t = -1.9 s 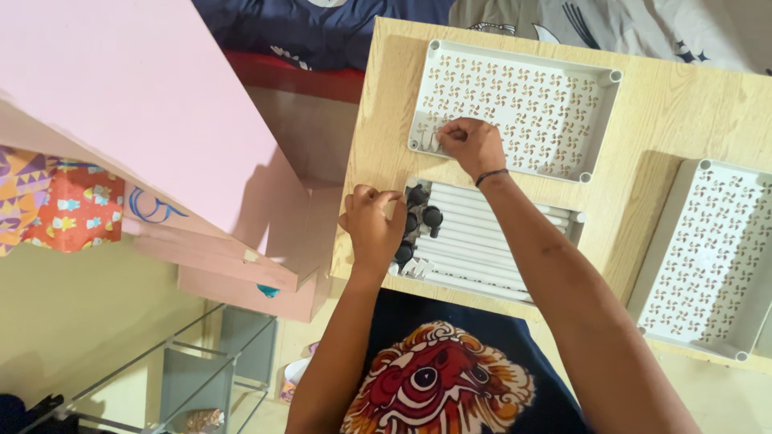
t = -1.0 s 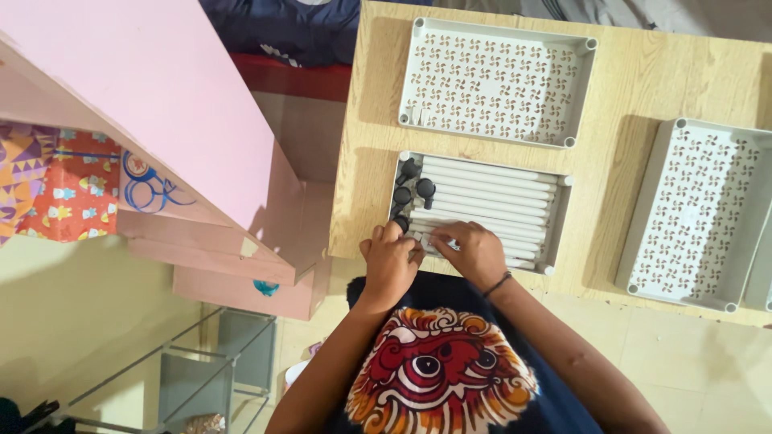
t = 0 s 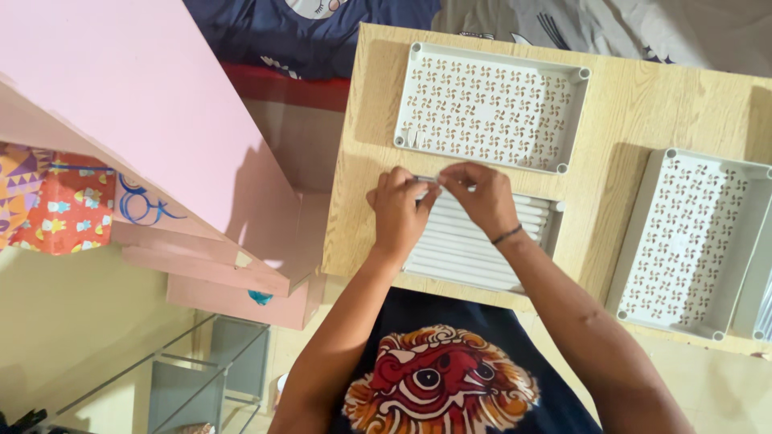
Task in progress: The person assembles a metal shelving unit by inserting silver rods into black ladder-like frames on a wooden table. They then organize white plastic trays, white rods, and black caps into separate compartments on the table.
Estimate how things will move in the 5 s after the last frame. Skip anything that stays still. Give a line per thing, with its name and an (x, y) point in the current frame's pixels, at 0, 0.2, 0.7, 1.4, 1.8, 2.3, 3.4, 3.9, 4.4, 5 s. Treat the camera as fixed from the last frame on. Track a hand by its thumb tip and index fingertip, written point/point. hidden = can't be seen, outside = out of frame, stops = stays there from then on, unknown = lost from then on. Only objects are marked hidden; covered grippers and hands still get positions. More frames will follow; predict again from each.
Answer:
small white plastic cap: (431, 181) (436, 150) (430, 140) (418, 142) stops
small white plastic cap: hidden hidden hidden hidden hidden (404, 266) (441, 159) (434, 147) (430, 147) (426, 145)
left hand: (438, 192)/(433, 189) (438, 174)/(435, 160) (443, 168)/(434, 150) (409, 195)/(404, 184) (396, 266)/(392, 261) (401, 278)/(396, 276) (439, 178)/(436, 172) (444, 175)/(437, 157) (434, 180)/(430, 165) (384, 255)/(377, 252)
right hand: (442, 180)/(445, 174) (441, 145)/(445, 141) (439, 137)/(441, 134) (445, 145)/(447, 138) (428, 255)/(431, 251) (410, 268)/(412, 259) (446, 156)/(451, 151) (442, 145)/(444, 140) (440, 145)/(444, 140) (424, 243)/(425, 239)

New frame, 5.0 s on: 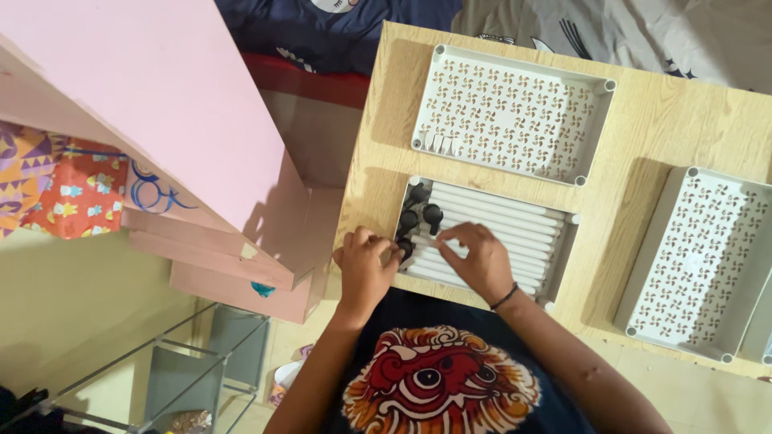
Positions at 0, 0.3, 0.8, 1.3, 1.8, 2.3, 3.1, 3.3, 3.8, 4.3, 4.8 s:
small white plastic cap: hidden hidden (411, 264) (446, 211) (465, 154) (464, 153) stops
black caster wheel: (432, 216) (432, 216) (432, 216) (432, 216) (432, 216) (432, 216) (432, 216) (432, 216) (430, 211) (445, 204) (468, 149)
left hand: (400, 253)/(393, 250) (403, 278)/(399, 273) (404, 272)/(402, 270) (446, 221)/(439, 215) (462, 176)/(458, 165) (455, 174)/(454, 168) (429, 191)/(431, 184) (411, 209)/(409, 200) (408, 242)/(403, 232) (440, 231)/(433, 211) (447, 157)/(453, 149)
right hand: (441, 243)/(442, 240) (422, 270)/(425, 265) (415, 266)/(419, 261) (451, 210)/(453, 202) (471, 147)/(475, 143) (470, 151)/(474, 145) (477, 141)/(470, 132) (470, 166)/(468, 159) (428, 227)/(436, 199) (439, 216)/(454, 199) (476, 167)/(480, 131)

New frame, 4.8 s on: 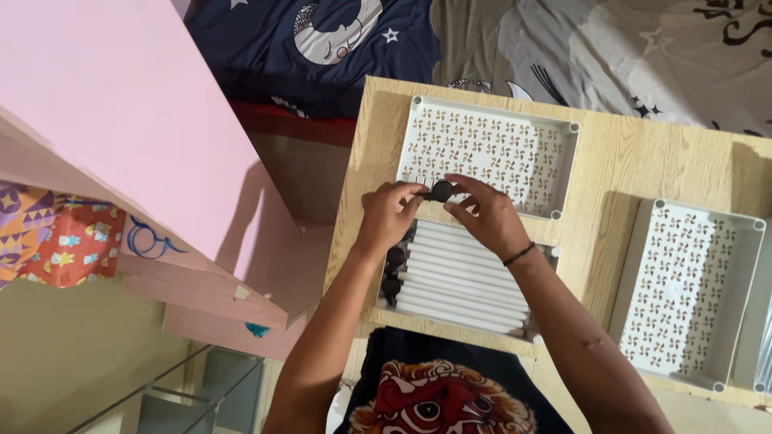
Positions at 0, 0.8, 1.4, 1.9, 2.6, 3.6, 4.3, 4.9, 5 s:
black caster wheel: (440, 190) (443, 125) stops
black caster wheel: (391, 288) (391, 288) (391, 288) (391, 288) (385, 295) (433, 267) (476, 120) (470, 121) (470, 120)
left hand: (420, 199)/(426, 191) (438, 144)/(433, 122) (439, 152)/(429, 117) (404, 210)/(404, 192) (391, 306)/(382, 284) (428, 278)/(438, 256) (465, 117)/(467, 104) (455, 131)/(448, 112) (455, 131)/(447, 113)
right hand: (447, 208)/(448, 175) (439, 132)/(455, 121) (437, 134)/(458, 119) (439, 204)/(447, 190) (400, 304)/(399, 292) (433, 266)/(430, 249) (482, 127)/(485, 122) (477, 128)/(481, 121) (476, 125)/(481, 117)

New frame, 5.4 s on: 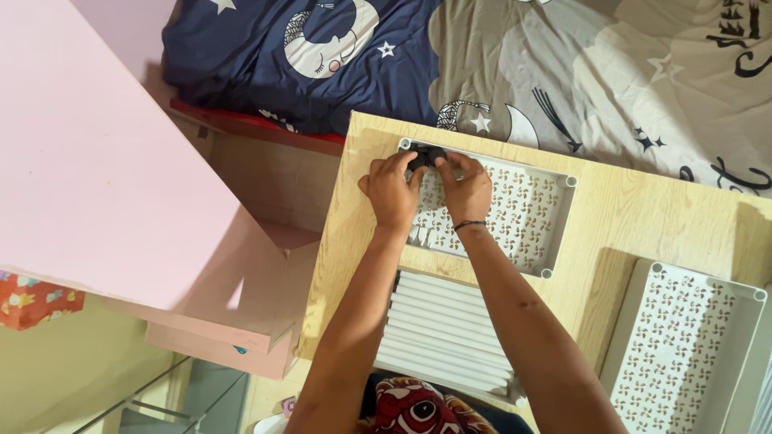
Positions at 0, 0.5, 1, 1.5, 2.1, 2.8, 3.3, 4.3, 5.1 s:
black caster wheel: (417, 158) (417, 159) (399, 163) stops
black caster wheel: (435, 156) (435, 155) (415, 166) stops
black caster wheel: (364, 303) (364, 303) (364, 303) (364, 303) (357, 302) (394, 310) (430, 264) (457, 171) (438, 170)
left hand: (423, 170)/(414, 155) (420, 174)/(406, 158) (375, 279)/(363, 262) (355, 327)/(349, 306) (362, 314)/(358, 295) (385, 322)/(394, 301) (437, 277)/(426, 253) (445, 180)/(454, 164) (417, 220)/(407, 206)
right hand: (439, 159)/(449, 153) (442, 168)/(454, 159) (422, 278)/(430, 262) (373, 335)/(374, 318) (372, 327)/(366, 310) (394, 307)/(401, 286) (442, 266)/(435, 262) (468, 188)/(464, 176) (460, 216)/(454, 201)

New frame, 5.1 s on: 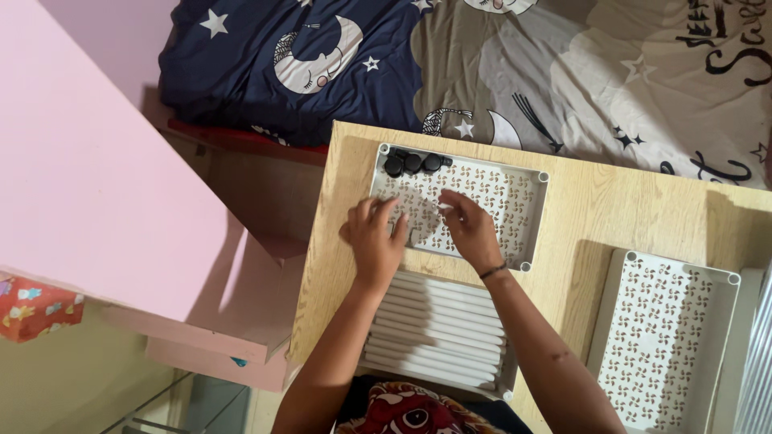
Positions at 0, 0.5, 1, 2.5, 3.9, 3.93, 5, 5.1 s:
black caster wheel: (359, 282) (359, 282) (361, 279) (456, 175) (431, 176) stops
left hand: (408, 214)/(397, 201) (353, 312)/(345, 294) (357, 296)/(354, 279) (454, 210)/(439, 178) (385, 307)/(383, 286) (384, 311)/(382, 289) (320, 401)/(321, 381) (302, 408)/(304, 388)
right hand: (450, 209)/(444, 195) (404, 306)/(398, 290) (368, 293)/(368, 270) (453, 175)/(467, 179) (451, 251)/(454, 234) (444, 260)/(448, 242) (406, 413)/(418, 388) (404, 420)/(416, 394)

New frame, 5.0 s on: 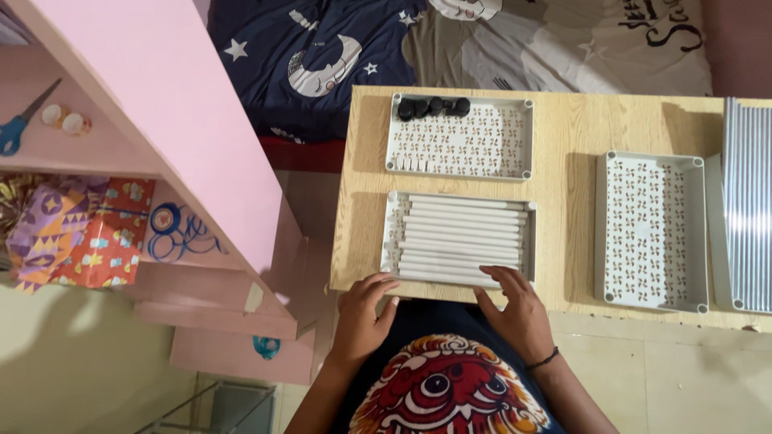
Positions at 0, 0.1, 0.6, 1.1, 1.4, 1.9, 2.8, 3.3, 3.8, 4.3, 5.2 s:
white plastic rod: hidden hidden hidden hidden hidden (456, 288) (455, 246) (459, 163) (464, 164) (456, 165) (456, 165)
left hand: (396, 300)/(395, 282) (382, 304)/(381, 288) (358, 322)/(360, 306) (406, 321)/(405, 309) (431, 319)/(430, 309) (416, 285)/(416, 272) (415, 244)/(420, 236) (423, 163)/(426, 156) (423, 164)/(432, 156) (434, 224)/(432, 216) (429, 256)/(428, 257)
right hand: (477, 290)/(483, 267) (477, 295)/(482, 271) (505, 324)/(511, 304) (546, 326)/(549, 308) (539, 314)/(537, 302) (510, 299)/(507, 293) (497, 259)/(497, 253) (501, 170)/(500, 166) (503, 172)/(498, 163) (493, 229)/(493, 223) (480, 261)/(481, 257)

